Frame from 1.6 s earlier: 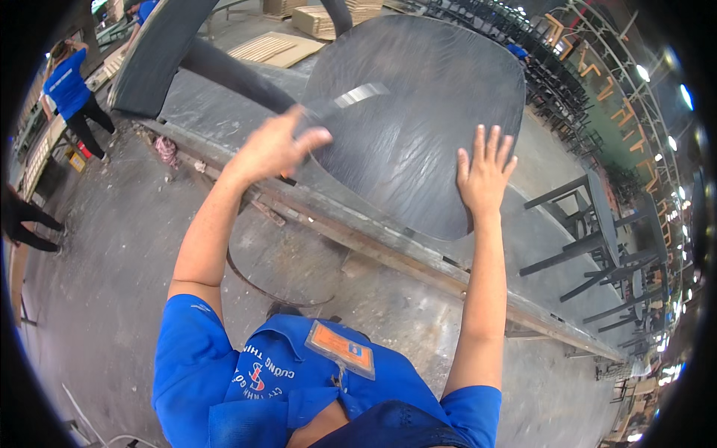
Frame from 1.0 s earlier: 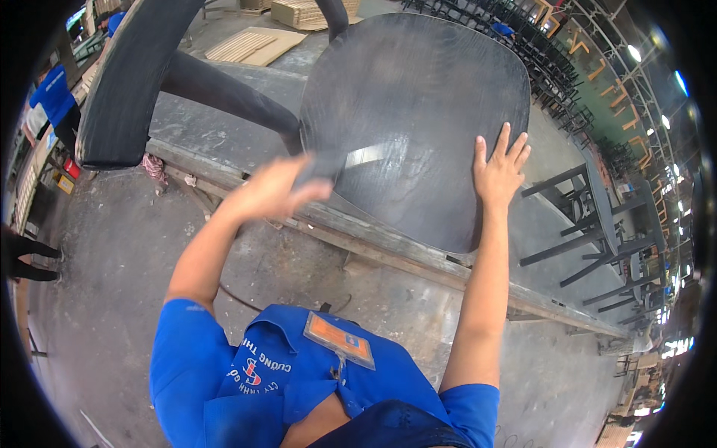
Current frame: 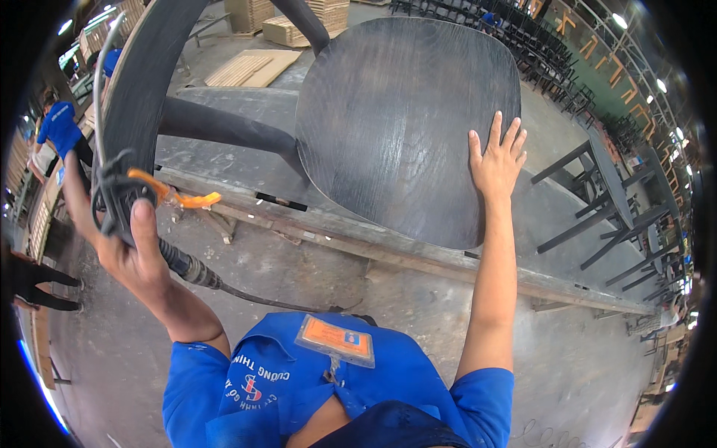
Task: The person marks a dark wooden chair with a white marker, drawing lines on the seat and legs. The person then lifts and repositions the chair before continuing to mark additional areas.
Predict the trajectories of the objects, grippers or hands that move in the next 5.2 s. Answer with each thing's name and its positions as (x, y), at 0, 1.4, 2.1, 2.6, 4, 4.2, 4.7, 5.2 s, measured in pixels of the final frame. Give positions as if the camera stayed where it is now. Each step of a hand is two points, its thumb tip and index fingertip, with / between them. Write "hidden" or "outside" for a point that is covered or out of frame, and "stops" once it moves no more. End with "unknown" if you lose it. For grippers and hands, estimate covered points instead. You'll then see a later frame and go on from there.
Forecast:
dark wooden chair: (406, 132) (400, 146) (396, 144) (392, 151) (391, 147) stops
air blow gun with orange trigger: (125, 199) (115, 240) (112, 276) (127, 302) (109, 271) (98, 251) (181, 250) (245, 192)
left hand: (138, 199)/(122, 168) (136, 257)/(103, 209) (136, 283)/(94, 245) (145, 311)/(107, 274) (128, 278)/(99, 242) (119, 253)/(100, 219) (200, 256)/(157, 232) (254, 188)/(243, 198)
right hand: (472, 135)/(501, 114) (338, 262)/(368, 227) (415, 106)/(457, 83) (368, 73)/(392, 37) (387, 114)/(395, 76) (384, 115)/(392, 77) (389, 89)/(392, 60) (389, 81)/(390, 53)

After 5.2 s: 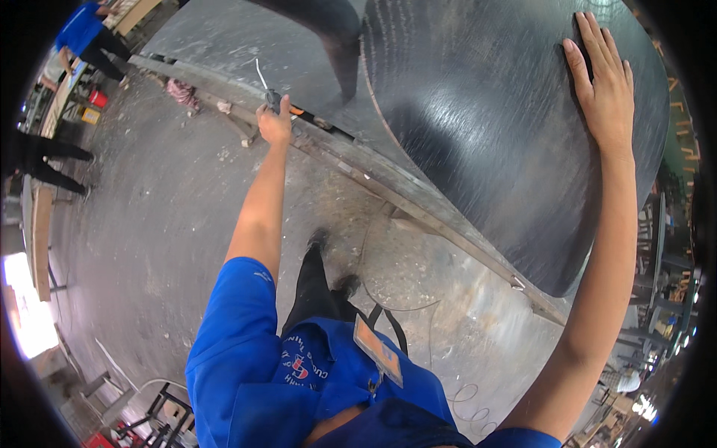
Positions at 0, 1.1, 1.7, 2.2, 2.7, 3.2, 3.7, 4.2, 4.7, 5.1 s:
air blow gun with orange trigger: (273, 102) (289, 120) stops
white chalk marker: hidden hidden (348, 224) (416, 134) (588, 81) (576, 16) (449, 166) (529, 121) (270, 57) (109, 93)
left hand: (288, 97)/(270, 107) (378, 179)/(375, 175) (350, 228)/(353, 221) (412, 136)/(427, 118) (573, 67)/(589, 61) (577, 4)/outside (432, 182)/(446, 168) (515, 117)/(537, 103) (121, 61)/(140, 34) (103, 114)/(112, 88)
right hand: (561, 39)/(574, 5) (577, 56)/(584, 23) (578, 64)/(586, 27) unknown

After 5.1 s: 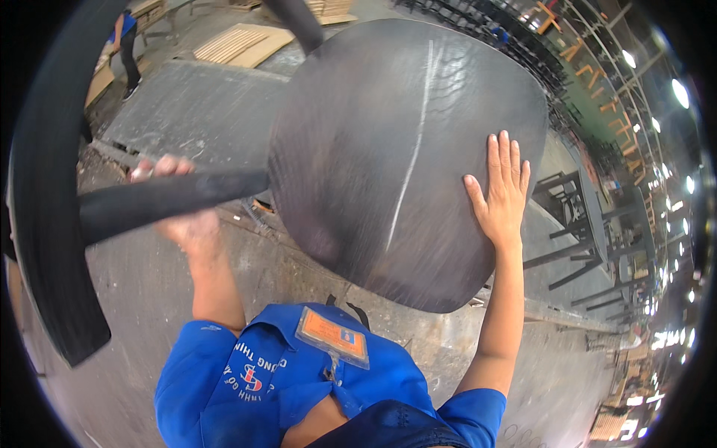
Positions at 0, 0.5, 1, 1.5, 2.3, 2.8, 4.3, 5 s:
dark wooden chair: (406, 166) (403, 172) (400, 165) (385, 150) (388, 177) (414, 169) (473, 167) (480, 167)
white chalk marker: (139, 172) (136, 213) (134, 208) (293, 146) (532, 119) (477, 118) hidden hidden
left hand: (136, 187)/(140, 170) (133, 226)/(138, 201) (132, 220)/(140, 198) (154, 212)/(150, 194) (527, 118)/(534, 113) (470, 122)/(476, 111) (275, 160)/(276, 128) (286, 163)/(317, 158)
right hand: (468, 175)/(495, 137) (459, 145)/(500, 109) (517, 129)/(557, 123) (510, 143)/(539, 132) (515, 165)/(551, 150) (533, 156)/(555, 142) (417, 266)/(412, 215) (430, 291)/(417, 245)

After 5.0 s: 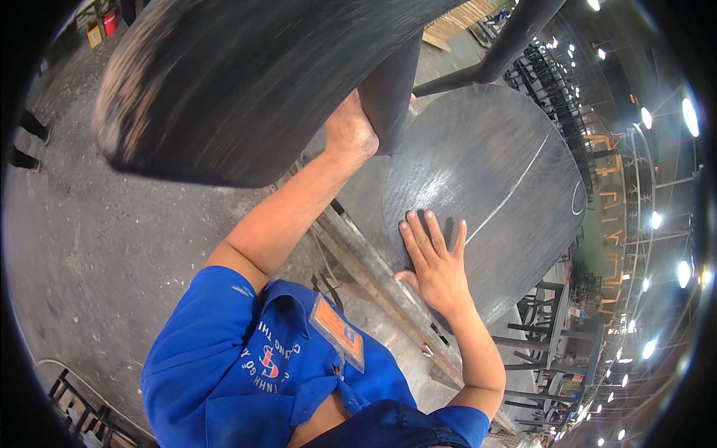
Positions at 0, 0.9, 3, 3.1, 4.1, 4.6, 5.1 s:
dark wooden chair: (487, 202) (471, 219) (494, 240) (475, 224) (459, 239) (469, 233) (487, 227)
white chalk marker: hidden (246, 75) (566, 81) (566, 84) (464, 195) (385, 155) (394, 158)
left hand: (358, 63)/(383, 76) (231, 85)/(252, 69) (573, 88)/(574, 94) (564, 84)/(566, 92) (463, 187)/(471, 189) (383, 161)/(385, 156) (391, 157)/(398, 162)
right hand: (394, 280)/(406, 226) (557, 257)/(542, 253) (447, 314)/(439, 309) (449, 312)/(441, 307) (436, 331)/(423, 319) (455, 322)/(438, 310) (464, 311)/(450, 314)

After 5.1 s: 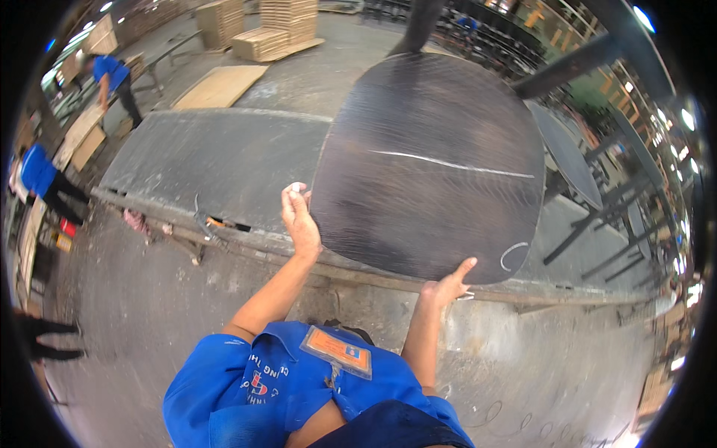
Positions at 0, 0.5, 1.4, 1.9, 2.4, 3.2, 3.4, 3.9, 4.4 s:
dark wooden chair: (429, 168) (434, 157) (424, 166) (439, 149) (442, 146) (439, 159) (439, 158) (434, 157) (416, 150)
white chalk marker: (296, 188) (301, 178) (285, 198) (288, 160) (287, 161) (278, 194) (277, 190) (278, 193) (293, 184)
left hand: (290, 191)/(303, 187) (296, 182)/(310, 177) (285, 198)/(291, 195) (286, 163)/(296, 161) (284, 164)/(295, 164) (274, 195)/(287, 192) (273, 194)/(286, 189) (275, 196)/(286, 190) (288, 187)/(299, 183)
right hand: (475, 259)/(472, 266) (453, 219)/(492, 209) (422, 227)/(443, 190) (459, 212)/(477, 177) (492, 189)/(521, 165) (491, 214)/(519, 186) (491, 211)/(519, 184) (492, 215)/(518, 187) (418, 209)/(460, 167)

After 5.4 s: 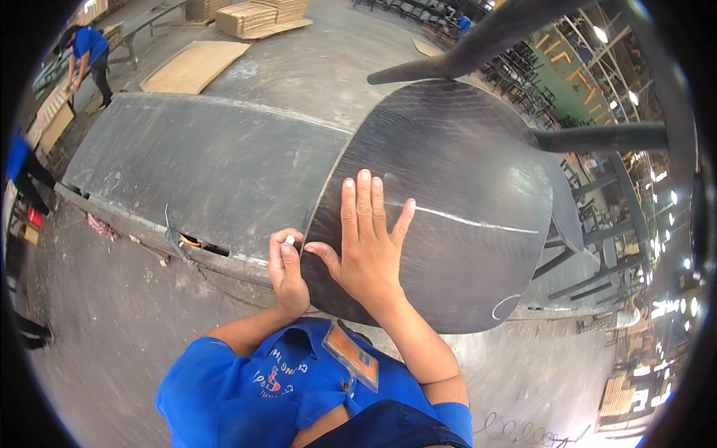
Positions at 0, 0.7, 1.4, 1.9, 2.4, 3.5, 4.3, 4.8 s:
dark wooden chair: (431, 207) (442, 202) (431, 206) (432, 212) (433, 213) (441, 203) (445, 197) (446, 200)
white chalk marker: (290, 240) (278, 229) (272, 249) (263, 254) (256, 250) (235, 217) (227, 212) (461, 225)
left hand: (283, 245)/(299, 237) (271, 234)/(288, 226) (264, 252)/(281, 246) (257, 258)/(273, 253) (251, 253)/(265, 240) (233, 225)/(244, 211) (233, 219)/(230, 201) (449, 228)/(467, 214)
right hand: (309, 250)/(352, 189) (291, 236)/(320, 160) (403, 258)/(461, 218) (394, 279)/(442, 236) (404, 274)/(449, 233) (482, 235)/(521, 207) (487, 266)/(520, 239) (499, 276)/(495, 260)

